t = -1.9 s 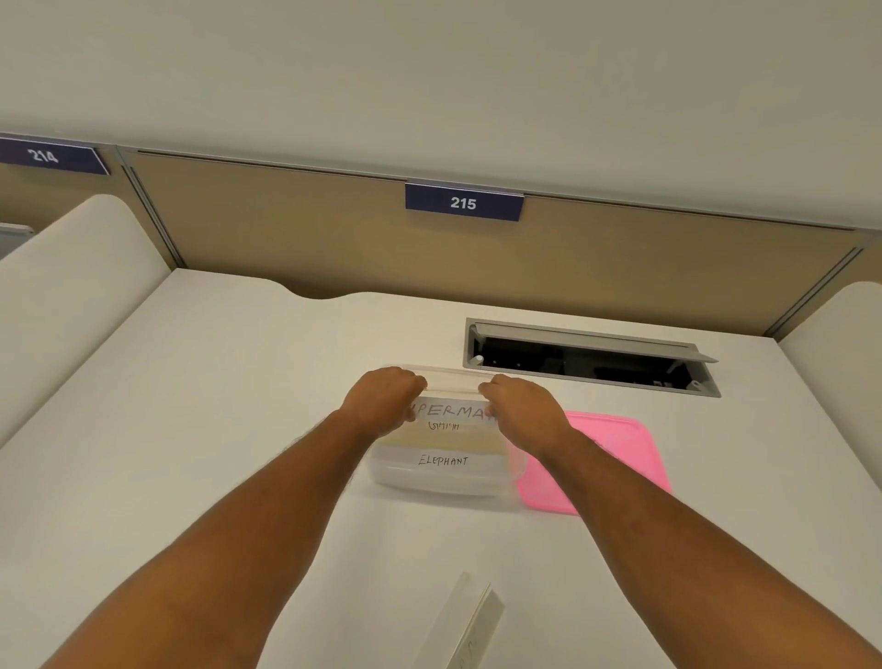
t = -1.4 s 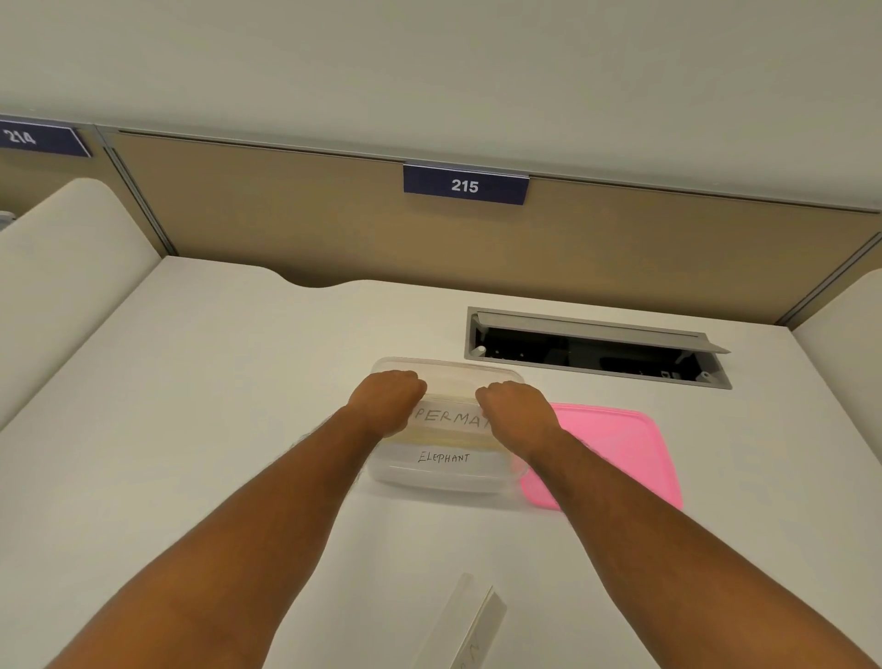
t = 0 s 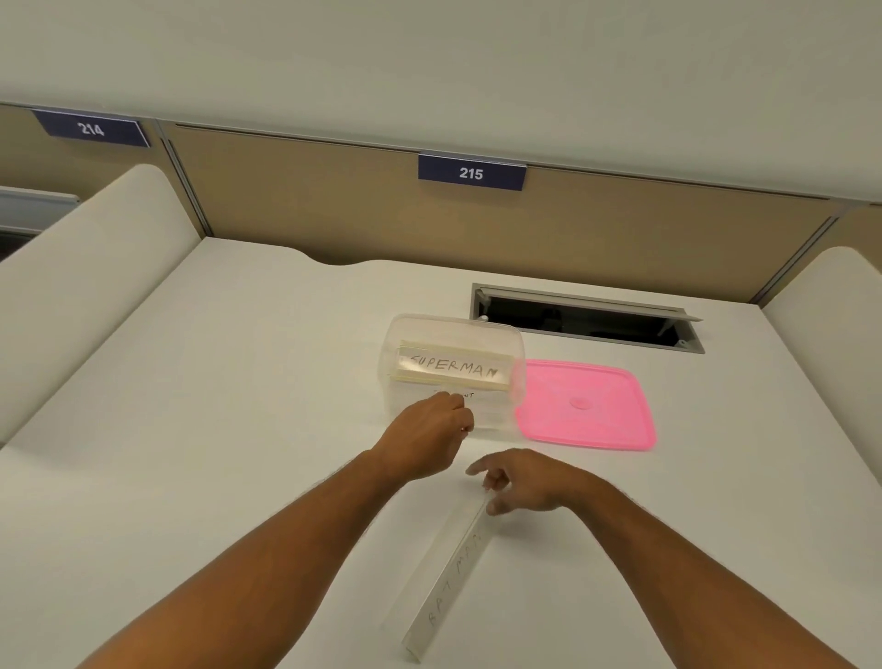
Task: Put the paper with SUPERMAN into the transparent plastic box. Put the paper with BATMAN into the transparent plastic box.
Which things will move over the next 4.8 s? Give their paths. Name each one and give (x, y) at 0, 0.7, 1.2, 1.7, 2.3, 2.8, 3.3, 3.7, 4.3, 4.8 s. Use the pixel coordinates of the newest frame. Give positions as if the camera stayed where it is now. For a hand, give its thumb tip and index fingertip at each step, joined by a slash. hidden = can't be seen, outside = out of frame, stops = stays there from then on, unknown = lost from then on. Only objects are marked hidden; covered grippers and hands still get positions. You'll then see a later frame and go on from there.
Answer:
BATMAN paper label: (451, 577) (471, 526) (494, 396) (497, 370) (490, 362) (484, 360) (479, 347) (471, 338) (457, 343) (456, 354)
left hand: (462, 426)/(466, 427) (479, 441)/(464, 455) (483, 390)/(472, 403) (467, 402)/(465, 364) (459, 392)/(455, 358) (446, 395)/(451, 355) (439, 362)/(433, 321) (438, 353)/(432, 314) (421, 357)/(417, 321) (419, 364)/(415, 338)
right hand: (489, 511)/(470, 474) (503, 452)/(491, 447) (545, 353)/(537, 344) (552, 348)/(544, 339) (529, 371)/(533, 322) (525, 372)/(522, 324) (516, 369)/(520, 317) (511, 363)/(519, 326) (491, 367)/(498, 330) (488, 374)/(494, 343)

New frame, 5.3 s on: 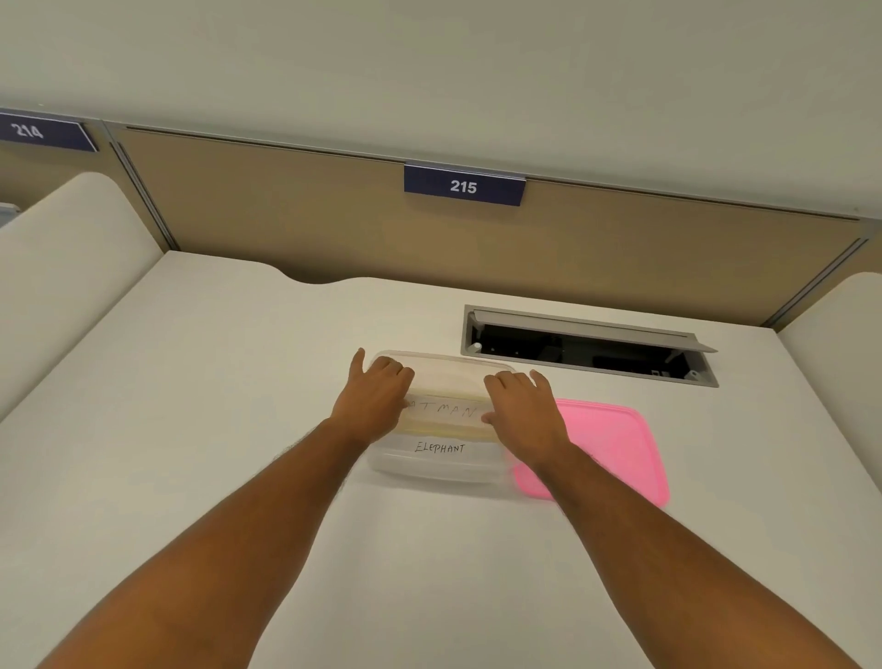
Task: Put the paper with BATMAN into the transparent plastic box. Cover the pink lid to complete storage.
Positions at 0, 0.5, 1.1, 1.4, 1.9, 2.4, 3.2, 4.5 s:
BATMAN paper label: (446, 410) (462, 524) (462, 524) (462, 524) (462, 524) (462, 524) hidden hidden
transparent plastic box: (442, 425) (446, 444) (459, 530) (461, 534) (466, 529) (463, 532) (460, 562) (460, 562)
pink plastic lid: (595, 448) (595, 448) (595, 448) (595, 448) (595, 448) (588, 383) (466, 489) (461, 518)
left hand: (403, 400)/(404, 378) (409, 414)/(399, 367) (413, 492)/(402, 436) (416, 497)/(404, 440) (414, 499)/(403, 442) (407, 499)/(415, 458) (355, 547)/(358, 540) (366, 559)/(352, 529)
right hand: (487, 419)/(493, 391) (490, 431)/(502, 394) (517, 513)/(522, 474) (521, 510)/(521, 480) (572, 537)/(561, 514) (601, 444)/(609, 441) (544, 583)/(560, 560) (552, 590)/(561, 576)

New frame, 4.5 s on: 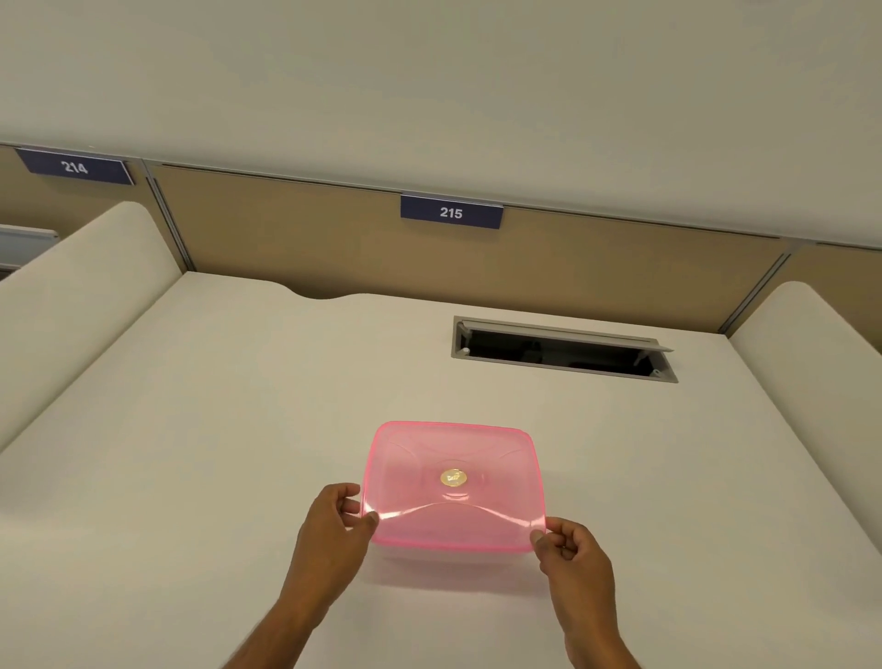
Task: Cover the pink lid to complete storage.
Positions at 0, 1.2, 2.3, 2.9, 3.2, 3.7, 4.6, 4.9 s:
left hand: (373, 511)/(361, 487) (394, 412)/(395, 434) (396, 401)/(396, 424) (399, 406)/(396, 424) (400, 407)/(398, 424) (403, 413)/(390, 426) (385, 460)/(368, 462) (384, 460)/(370, 461)
right hand: (532, 535)/(540, 524) (507, 433)/(507, 431) (508, 416)/(512, 438) (532, 439)/(521, 447) (527, 442)/(518, 451) (529, 455)/(535, 469) (547, 479)/(525, 506) (547, 481)/(524, 503)

